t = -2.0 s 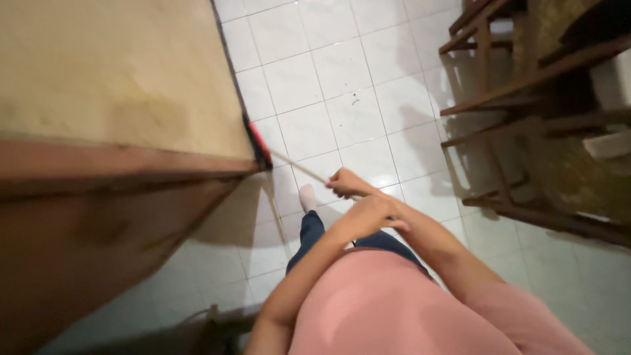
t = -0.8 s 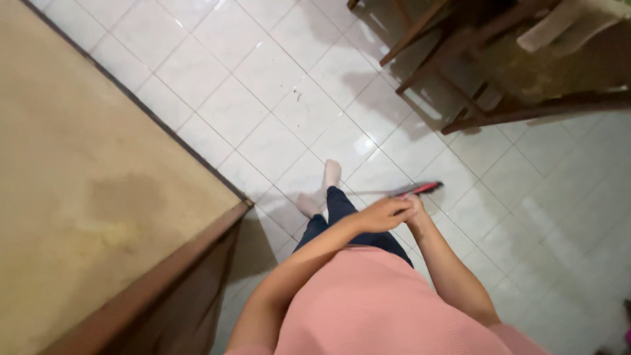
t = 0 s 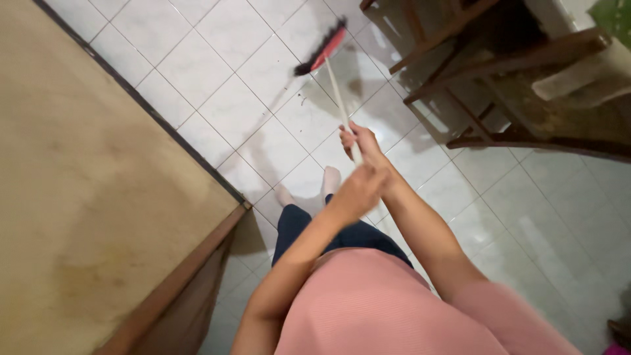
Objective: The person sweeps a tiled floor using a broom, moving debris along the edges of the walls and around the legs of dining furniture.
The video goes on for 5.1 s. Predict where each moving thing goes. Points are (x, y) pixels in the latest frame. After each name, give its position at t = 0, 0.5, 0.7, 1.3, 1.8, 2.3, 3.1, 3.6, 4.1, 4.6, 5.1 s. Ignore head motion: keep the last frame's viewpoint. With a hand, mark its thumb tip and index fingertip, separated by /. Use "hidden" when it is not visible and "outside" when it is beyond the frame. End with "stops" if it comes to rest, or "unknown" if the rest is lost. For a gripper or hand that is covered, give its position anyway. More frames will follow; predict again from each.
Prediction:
broom with red head, black bristles and pale handle: (334, 86) (373, 200) (333, 176) (236, 101) (283, 138) (359, 155) (431, 142) (443, 128) (412, 151) (430, 185) (351, 118)
left hand: (382, 184)/(385, 176) (351, 214)/(348, 217) (303, 185)/(307, 186) (253, 199)/(250, 195) (287, 180)/(280, 176) (375, 274)/(362, 268) (401, 191)/(402, 175) (422, 168)/(422, 152) (377, 228)/(373, 212) (390, 248)/(384, 231) (319, 160)/(318, 157)
right hand: (350, 120)/(342, 127) (351, 189)/(338, 190) (310, 170)/(296, 173) (258, 138)/(250, 146) (287, 155)/(280, 159) (362, 191)/(355, 194) (417, 159)/(423, 157) (437, 137)/(446, 132) (383, 193)/(391, 192) (395, 205)/(391, 208) (328, 137)/(325, 141)

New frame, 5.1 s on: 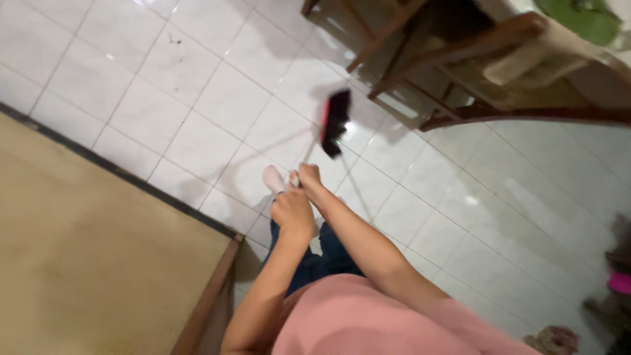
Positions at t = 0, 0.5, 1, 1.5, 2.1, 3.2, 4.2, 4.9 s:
broom with red head, black bristles and pale handle: (315, 144) (301, 116) (380, 67) (386, 56) (299, 86) (252, 133) (266, 28) (310, 12)
left hand: (295, 198)/(292, 194) (288, 201)/(288, 199) (376, 135)/(374, 111) (386, 127)/(384, 108) (287, 151)/(289, 146) (216, 161)/(221, 158) (225, 91)/(221, 77) (287, 46)/(286, 39)
right hand: (299, 165)/(297, 170) (306, 146)/(302, 152) (377, 94)/(373, 97) (385, 84)/(379, 87) (301, 118)/(295, 121) (239, 137)/(232, 146) (269, 67)/(263, 73) (307, 37)/(311, 37)

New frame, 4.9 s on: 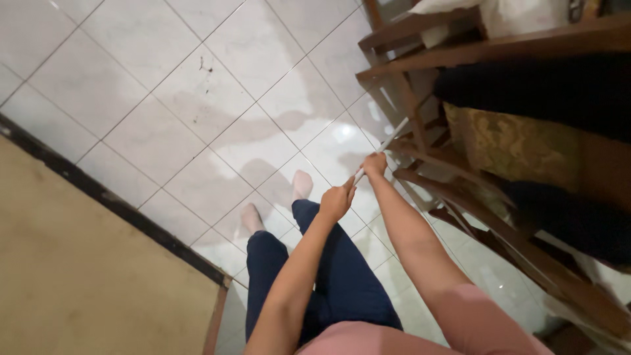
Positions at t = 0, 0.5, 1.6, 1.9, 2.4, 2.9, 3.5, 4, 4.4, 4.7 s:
broom with red head, black bristles and pale handle: (385, 144) (315, 176) (196, 292) (94, 252) (238, 348) (254, 216) (222, 69) (245, 45) outside (167, 190)
left hand: (355, 188)/(354, 175) (255, 279)/(254, 263) outside outside outside (241, 282)/(231, 295) (240, 265)/(221, 297) (270, 146)/(265, 161) (209, 200)/(193, 229) (194, 276)/(187, 306)
right hand: (370, 153)/(372, 153) (276, 211)/(273, 218) (215, 266)/(203, 279) (180, 244)/(175, 253) (255, 286)/(242, 295) (254, 192)/(242, 211) (259, 121)/(250, 132) (253, 84)/(251, 89) (180, 71)/(168, 87) (202, 179)/(203, 194)

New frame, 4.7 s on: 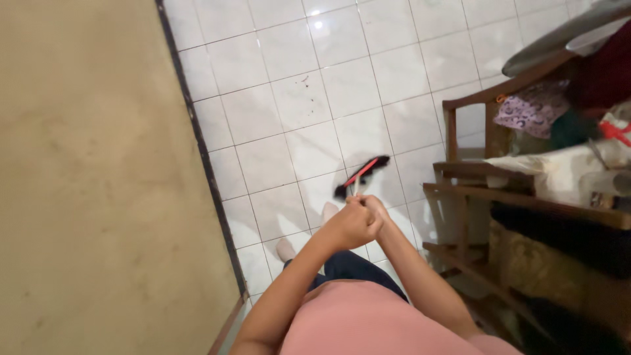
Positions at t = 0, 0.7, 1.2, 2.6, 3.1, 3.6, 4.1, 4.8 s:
broom with red head, black bristles and pale handle: (357, 183) (253, 202) (242, 261) (304, 203) (258, 178) (214, 204) (200, 146) (216, 163)
left hand: (378, 220)/(360, 235) (371, 324)/(370, 315) (325, 314)/(327, 308) (390, 243)/(394, 236) (341, 269)/(344, 259) (282, 255)/(287, 242) (233, 242)/(236, 235) (247, 240)/(250, 230)
right hand: (353, 190)/(352, 197) (318, 226)/(311, 233) (297, 270)/(299, 268) (342, 206)/(351, 207) (304, 197)/(309, 205) (260, 213)/(272, 215) (240, 173)/(249, 181) (258, 180)/(265, 182)

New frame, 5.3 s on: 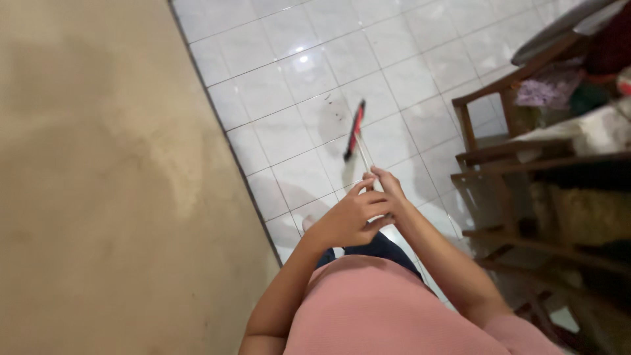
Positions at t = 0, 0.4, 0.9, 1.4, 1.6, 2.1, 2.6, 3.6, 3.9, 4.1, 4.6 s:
broom with red head, black bristles and pale handle: (361, 150) (424, 209) (391, 97) (396, 36) (423, 73) (362, 81) (274, 67) (252, 66) (258, 97) (278, 75) (300, 17)
left hand: (389, 221)/(394, 216) (409, 187)/(412, 186) (400, 104)/(402, 97) (426, 69)/(428, 57) (438, 54)/(444, 46) (395, 90)/(393, 88) (377, 86)/(368, 80) (341, 84)/(341, 77) (335, 107)/(338, 103) (338, 80)/(337, 74) (340, 68)/(348, 57)
right hand: (373, 167)/(367, 176) (400, 192)/(397, 191) (370, 116)/(372, 118) (381, 78)/(376, 83) (390, 103)/(385, 107) (353, 103)/(357, 108) (311, 98)/(316, 110) (294, 102)/(299, 109) (296, 129)/(301, 127) (309, 106)/(314, 110) (323, 67)/(325, 71)

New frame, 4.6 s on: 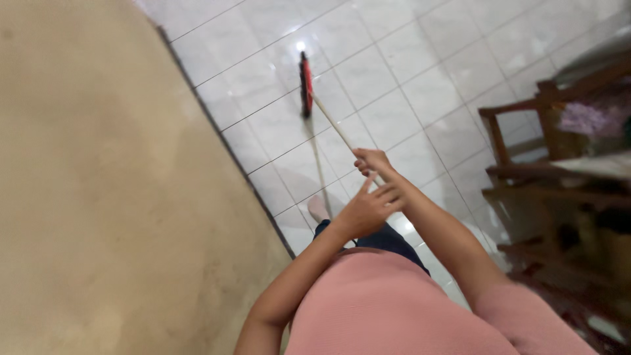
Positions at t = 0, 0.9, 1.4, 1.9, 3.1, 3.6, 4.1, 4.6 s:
broom with red head, black bristles and pale handle: (331, 121) (433, 102) (577, 130) (535, 140) (479, 46) outside (571, 14) outside
left hand: (393, 207)/(402, 197) (479, 172)/(481, 159) outside (529, 151)/(535, 138) (510, 53)/(520, 43) (556, 48)/(572, 35) (616, 26)/(620, 16) outside
right hand: (355, 150)/(356, 153) (425, 133)/(423, 138) (544, 162)/(538, 171) (491, 146)/(489, 147) (448, 77)/(448, 82) (492, 48)/(488, 57) (537, 51)/(533, 56) outside/(500, 5)

